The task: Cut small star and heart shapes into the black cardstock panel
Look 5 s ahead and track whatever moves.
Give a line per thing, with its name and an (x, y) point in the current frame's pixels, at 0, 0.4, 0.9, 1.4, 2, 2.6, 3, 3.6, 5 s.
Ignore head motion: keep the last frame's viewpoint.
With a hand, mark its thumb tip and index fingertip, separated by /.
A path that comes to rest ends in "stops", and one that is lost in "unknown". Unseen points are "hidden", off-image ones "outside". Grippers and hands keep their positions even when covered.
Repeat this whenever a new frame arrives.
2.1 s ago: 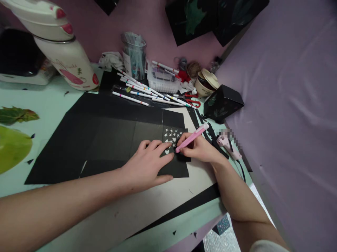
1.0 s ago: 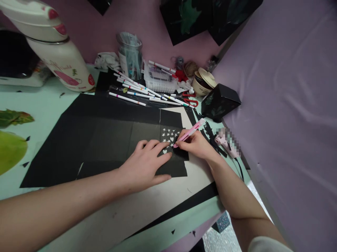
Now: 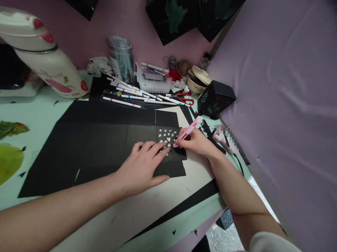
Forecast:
pink craft knife pen: (188, 132) (190, 133) (190, 133) (191, 135) (191, 138) (190, 138) (190, 137) (196, 149) (192, 155)
right hand: (175, 142)/(179, 143) (176, 143)/(180, 144) (177, 141)/(180, 142) (179, 144)/(179, 145) (179, 149)/(176, 147) (181, 148)/(177, 147) (179, 146)/(178, 146) (178, 147)/(178, 149) (175, 151)/(177, 155)

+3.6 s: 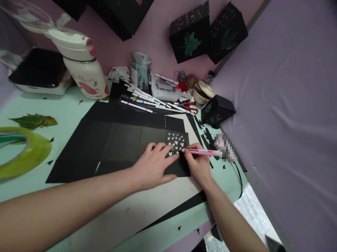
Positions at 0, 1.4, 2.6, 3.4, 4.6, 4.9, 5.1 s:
pink craft knife pen: (202, 152) (198, 158) (198, 155) (200, 158) stops

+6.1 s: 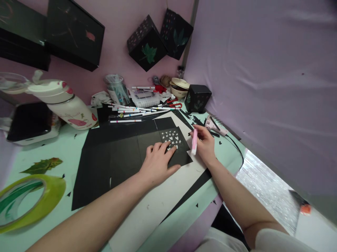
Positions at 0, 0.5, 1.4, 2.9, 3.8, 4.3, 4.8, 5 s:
pink craft knife pen: (194, 141) (210, 139) (203, 137) (196, 144) (194, 147) stops
black cardstock with star and heart cutouts: (126, 156) (126, 156) (125, 156) (120, 161) stops
left hand: (179, 165)/(176, 148) (181, 165)/(179, 159) (184, 174)/(183, 163) (191, 176)/(184, 158) stops
right hand: (193, 134)/(192, 126) (201, 129)/(199, 124) (189, 136)/(186, 134) (183, 142)/(185, 146) stops

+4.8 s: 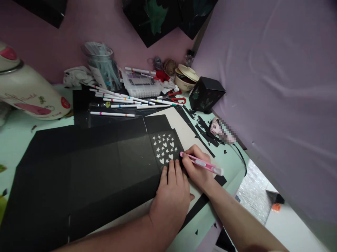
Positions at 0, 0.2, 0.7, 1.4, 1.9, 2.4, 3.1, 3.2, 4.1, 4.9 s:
pink craft knife pen: (201, 163) (202, 162) (202, 163) (202, 163) (197, 172) (196, 172) (204, 159) (204, 159) (202, 167) (202, 167)
right hand: (185, 154)/(187, 159) (186, 153)/(187, 158) (185, 154)/(186, 159) (183, 154)/(186, 160) (182, 159)/(186, 165) (182, 158)/(187, 166) (187, 154)/(188, 157) (187, 155)/(188, 157) (186, 157)/(191, 163) (184, 156)/(190, 162)

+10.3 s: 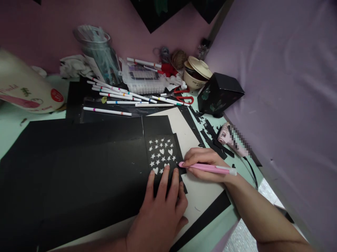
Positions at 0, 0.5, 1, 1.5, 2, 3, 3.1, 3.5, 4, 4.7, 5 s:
pink craft knife pen: (208, 168) (208, 164) (208, 163) (209, 165) (208, 166) (209, 165) (209, 165) (209, 165) (207, 180) (202, 184) (202, 184)

